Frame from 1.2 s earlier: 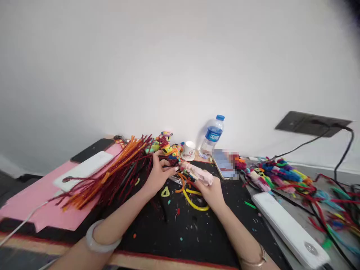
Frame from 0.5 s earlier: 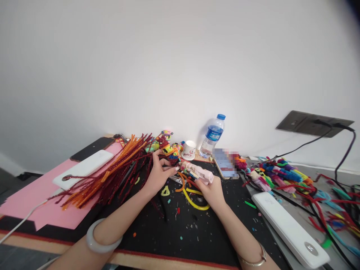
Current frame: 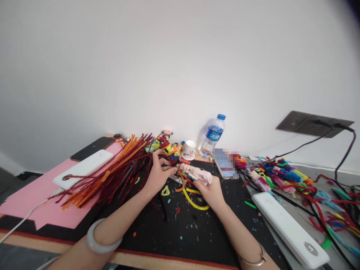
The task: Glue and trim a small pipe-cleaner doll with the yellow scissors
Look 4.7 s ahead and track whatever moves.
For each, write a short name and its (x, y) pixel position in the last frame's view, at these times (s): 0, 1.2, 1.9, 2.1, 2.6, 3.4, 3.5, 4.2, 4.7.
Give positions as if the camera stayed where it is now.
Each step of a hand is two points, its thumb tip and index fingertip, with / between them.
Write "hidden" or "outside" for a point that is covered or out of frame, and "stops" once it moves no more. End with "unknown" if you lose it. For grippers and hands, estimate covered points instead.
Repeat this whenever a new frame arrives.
right hand: (196, 181)/(192, 173) (197, 178)/(196, 177) (197, 178)/(194, 175) (196, 178)/(193, 174) (195, 180)/(193, 176) (197, 177)/(196, 176) (197, 177)/(196, 176) (197, 178)/(197, 178) (197, 178)/(199, 179)

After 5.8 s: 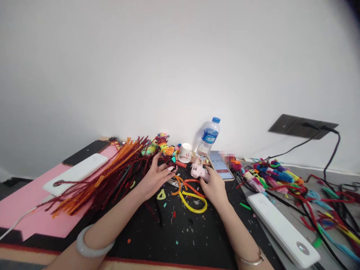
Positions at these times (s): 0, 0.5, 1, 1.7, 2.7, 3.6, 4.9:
left hand: (172, 168)/(162, 152) (174, 170)/(163, 152) (172, 169)/(163, 152) (171, 168)/(162, 152) (171, 167)/(162, 152) (172, 169)/(165, 154) (171, 171)/(171, 159)
right hand: (203, 178)/(205, 167) (203, 179)/(204, 169) (203, 179)/(202, 171) (232, 160)/(202, 158) (202, 180)/(193, 182) (202, 171)/(199, 164) (196, 182)/(194, 179)

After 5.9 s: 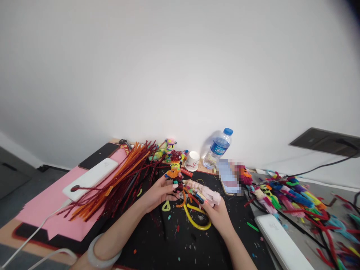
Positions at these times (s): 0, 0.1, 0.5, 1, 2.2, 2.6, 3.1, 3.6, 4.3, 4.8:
small multicolored pipe-cleaner doll: (175, 173) (175, 173) (175, 173) (175, 174) (175, 173) (177, 177) (177, 177) (179, 178) stops
pale pink patterned glue gun: (203, 192) (203, 192) (202, 193) (202, 193) (210, 186) (213, 186) (211, 186) (200, 185) stops
left hand: (177, 185)/(178, 176) (178, 185)/(178, 177) (178, 187)/(178, 179) (178, 187)/(179, 178) (179, 185)/(173, 169) (181, 188)/(177, 172) stops
right hand: (200, 199)/(196, 189) (199, 200)/(195, 190) (199, 200)/(194, 190) (200, 200)/(193, 190) (208, 192)/(206, 186) (210, 192)/(208, 186) (209, 192)/(208, 185) (208, 189)/(205, 183) (186, 179)/(183, 178) (188, 178)/(185, 179)

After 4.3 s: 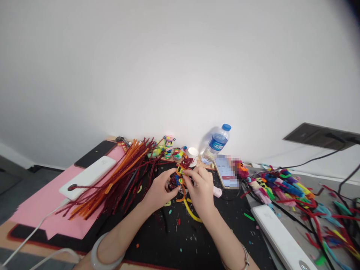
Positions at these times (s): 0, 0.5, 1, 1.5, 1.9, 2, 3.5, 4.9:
small multicolored pipe-cleaner doll: (179, 176) (178, 176) (179, 176) (181, 178) (178, 173) (170, 165) (160, 160) (182, 181)
yellow and orange handled scissors: (188, 200) (188, 200) (188, 200) (188, 200) (188, 200) (188, 200) (213, 191) (221, 191)
left hand: (177, 187)/(177, 171) (177, 186)/(176, 170) (179, 188)/(176, 170) (180, 189)/(179, 173) (178, 184)/(173, 169) (173, 176)/(166, 164) (167, 171)/(159, 159) (180, 189)/(182, 173)
right hand: (186, 174)/(183, 173) (188, 173)/(185, 175) (195, 174)/(189, 171) (198, 165)/(192, 161) (211, 162)/(207, 159) (204, 166)/(202, 166) (221, 214)/(224, 212) (218, 195)/(221, 188)

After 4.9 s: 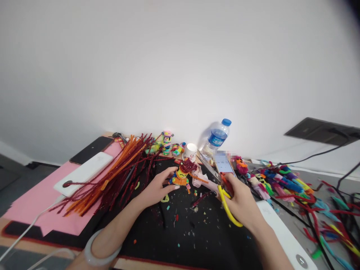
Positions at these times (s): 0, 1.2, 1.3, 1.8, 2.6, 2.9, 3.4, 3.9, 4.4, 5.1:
yellow and orange handled scissors: (220, 187) (220, 190) (220, 190) (220, 190) (216, 190) (216, 190) (217, 189) (216, 186) (212, 185) (217, 180)
right hand: (217, 191)/(220, 184) (219, 196)/(225, 195) (219, 196)/(226, 195) (219, 197)/(227, 196) (213, 196)/(223, 193) (215, 196)/(224, 195) (214, 195)/(225, 194) (214, 194)/(218, 183) (207, 194)/(218, 189) (211, 185)/(224, 188)

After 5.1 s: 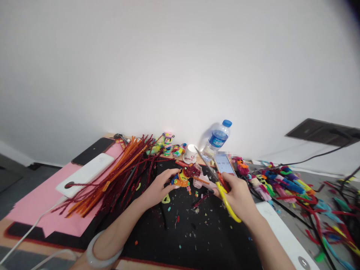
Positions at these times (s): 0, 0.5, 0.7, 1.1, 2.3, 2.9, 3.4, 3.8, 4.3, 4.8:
small multicolored pipe-cleaner doll: (182, 178) (182, 176) (183, 177) (183, 177) (181, 174) (180, 172) (180, 172) (180, 172) (179, 169) (179, 169)
yellow and orange handled scissors: (218, 181) (211, 180) (208, 178) (208, 177) (207, 175) (214, 173) (209, 176) (209, 175) (216, 169) (213, 176)
left hand: (176, 185)/(180, 171) (177, 186)/(179, 171) (178, 187)/(179, 172) (179, 189)/(180, 173) (175, 183)/(178, 171) (172, 181)/(176, 170) (169, 181)/(176, 170) (168, 181)/(176, 171) (167, 177)/(172, 168) (165, 173)/(170, 173)
right hand: (212, 186)/(225, 190) (210, 184)/(218, 179) (209, 183)/(216, 180) (208, 183)/(215, 180) (209, 181)/(215, 178) (211, 179)/(219, 178) (210, 182)/(218, 179) (209, 181)/(220, 179) (214, 174)/(222, 173) (214, 181)/(221, 177)

